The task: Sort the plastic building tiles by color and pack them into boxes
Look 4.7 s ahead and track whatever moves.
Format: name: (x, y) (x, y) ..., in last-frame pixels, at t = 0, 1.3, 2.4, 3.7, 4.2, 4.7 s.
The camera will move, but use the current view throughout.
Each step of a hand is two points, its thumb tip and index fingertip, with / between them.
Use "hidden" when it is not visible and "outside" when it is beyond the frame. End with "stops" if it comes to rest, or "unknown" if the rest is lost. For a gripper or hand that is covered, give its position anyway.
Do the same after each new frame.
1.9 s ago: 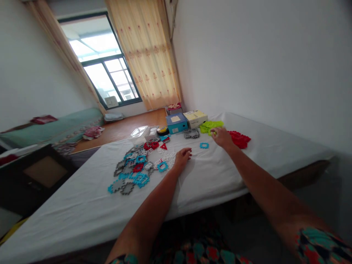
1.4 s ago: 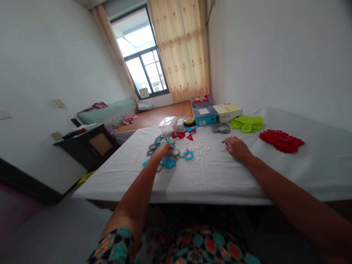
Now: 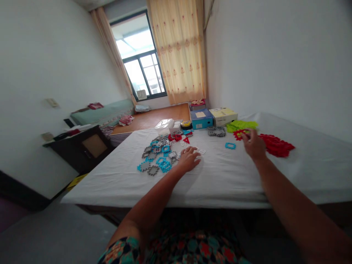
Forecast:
small red tile: hidden (186, 151) (208, 156) hidden hidden hidden
left hand: (199, 160)/(201, 155) (183, 151)/(184, 150) (204, 157)/(206, 158) (177, 138)/(173, 135) (168, 141)/(170, 141) (181, 133)/(181, 133)
right hand: (244, 136)/(246, 131) (234, 140)/(230, 136) (214, 159)/(211, 157) (246, 141)/(241, 139) (231, 146)/(226, 145) (210, 149)/(206, 151)

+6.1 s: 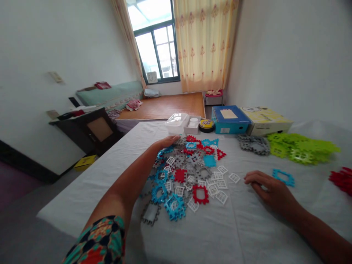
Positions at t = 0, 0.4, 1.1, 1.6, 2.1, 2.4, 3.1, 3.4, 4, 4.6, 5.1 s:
red square frame tile: hidden hidden (201, 141) (223, 142) (340, 157) hidden hidden hidden hidden hidden hidden
solid blue square tile: (210, 161) (210, 161) (210, 161) (210, 161) (237, 172) (234, 172) (206, 157) stops
blue plastic tile: hidden hidden hidden hidden hidden hidden hidden hidden hidden (237, 142) (278, 176)
left hand: (178, 136)/(177, 136) (153, 151)/(154, 151) (198, 143)/(199, 137) (220, 141)/(218, 143) (242, 170)/(245, 171) (236, 177)/(242, 175) (194, 157)/(196, 157) (184, 159)/(186, 158) (170, 149)/(172, 147) (166, 155)/(169, 151) (169, 160)/(171, 152)
right hand: (254, 185)/(247, 185) (253, 187)/(247, 188) (254, 187)/(245, 187) (257, 175)/(248, 166) (349, 161)/(351, 155) outside (280, 171)/(269, 165) (285, 168)/(282, 161) (241, 160)/(239, 155) (235, 148)/(238, 146) (268, 169)/(271, 170)

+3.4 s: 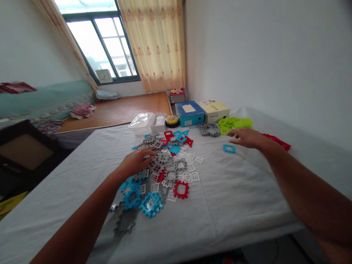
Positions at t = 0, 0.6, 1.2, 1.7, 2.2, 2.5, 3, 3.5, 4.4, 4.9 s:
blue plastic tile: hidden hidden (196, 131) (226, 149) (224, 152) (224, 152) (224, 152) (224, 152) hidden hidden
blue square frame tile: hidden hidden hidden (144, 157) (137, 161) (132, 165) (128, 170) (166, 175) (225, 148) (212, 151)
left hand: (154, 158)/(157, 157) (137, 152)/(140, 150) (134, 159)/(137, 155) (138, 164)/(140, 156) (142, 183)/(148, 171) (138, 167)/(141, 164) (135, 177)/(136, 175) (169, 180)/(167, 177) (125, 154)/(127, 151) (144, 161)/(146, 152)
right hand: (229, 143)/(226, 138) (202, 146)/(200, 142) (196, 136)/(198, 135) (219, 147)/(222, 147) (186, 166)/(185, 166) (189, 165)/(187, 165) (188, 166)/(186, 167) (172, 182)/(169, 176) (225, 155)/(224, 144) (209, 151)/(207, 145)

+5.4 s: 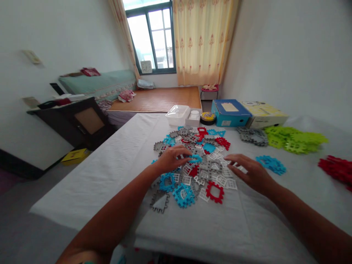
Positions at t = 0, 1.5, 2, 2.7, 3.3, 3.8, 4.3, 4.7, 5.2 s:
blue square frame tile: (195, 159) (263, 161) (263, 161) hidden hidden hidden hidden hidden hidden
blue square frame tile: hidden hidden (173, 149) (185, 147) (239, 154) (290, 166) (276, 162) (276, 162) hidden
left hand: (190, 160)/(192, 157) (173, 153)/(173, 143) (173, 150)/(174, 150) (182, 148)/(181, 148) (197, 164)/(200, 161) (171, 142)/(172, 140) (170, 157)/(181, 152) (171, 154)/(177, 150) (174, 154)/(178, 147)
right hand: (232, 168)/(225, 160) (275, 153)/(272, 151) (266, 154)/(262, 152) (249, 156)/(243, 154) (246, 154)/(240, 151) (292, 159)/(293, 162) (280, 156)/(279, 156) (281, 153)/(279, 151) (254, 166)/(249, 154)

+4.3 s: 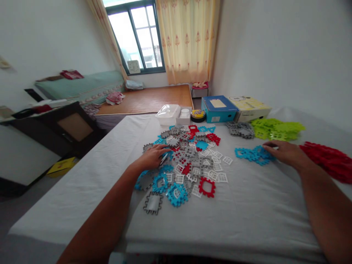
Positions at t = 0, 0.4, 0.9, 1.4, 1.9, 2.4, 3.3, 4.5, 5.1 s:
blue square frame tile: hidden hidden (166, 149) (168, 145) (202, 171) (267, 150) hidden hidden hidden
blue square frame tile: hidden hidden hidden hidden hidden hidden (160, 150) (250, 140) (258, 153)
left hand: (161, 158)/(172, 152) (163, 155)/(168, 151) (166, 154)/(170, 147) (170, 152)/(174, 139) (198, 181)/(206, 164) (160, 141)/(161, 134) (160, 152)/(161, 146) (177, 156)/(187, 150) (163, 155)/(163, 145)
right hand: (264, 147)/(264, 147) (265, 143)/(263, 142) (242, 159)/(237, 148) (238, 150)/(234, 144) (210, 166)/(205, 159) (274, 145)/(269, 144) (248, 147)/(244, 145) (254, 141)/(254, 139) (257, 144)/(256, 144)

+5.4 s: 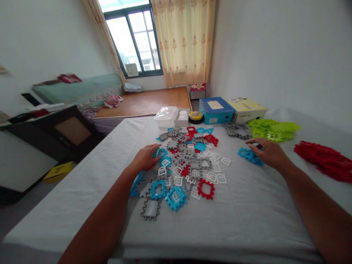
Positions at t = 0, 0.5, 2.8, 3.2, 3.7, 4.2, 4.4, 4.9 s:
translucent blue tile: (157, 153) (199, 168) (276, 162) (276, 162) hidden hidden hidden hidden
blue square frame tile: hidden (163, 153) (160, 151) (200, 166) (235, 149) (271, 159) hidden hidden
left hand: (160, 157)/(162, 145) (197, 177)/(206, 159) (161, 150)/(163, 145) (196, 169)/(201, 163) (189, 167)/(195, 160) (161, 146)/(163, 144) (162, 152)/(164, 151) (165, 167)/(173, 152)
right hand: (248, 145)/(246, 144) (210, 170)/(203, 157) (275, 149)/(278, 152) (212, 172)/(205, 164) (242, 149)/(241, 146) (276, 152)/(278, 156) (265, 147)/(265, 147) (252, 150)/(251, 150)

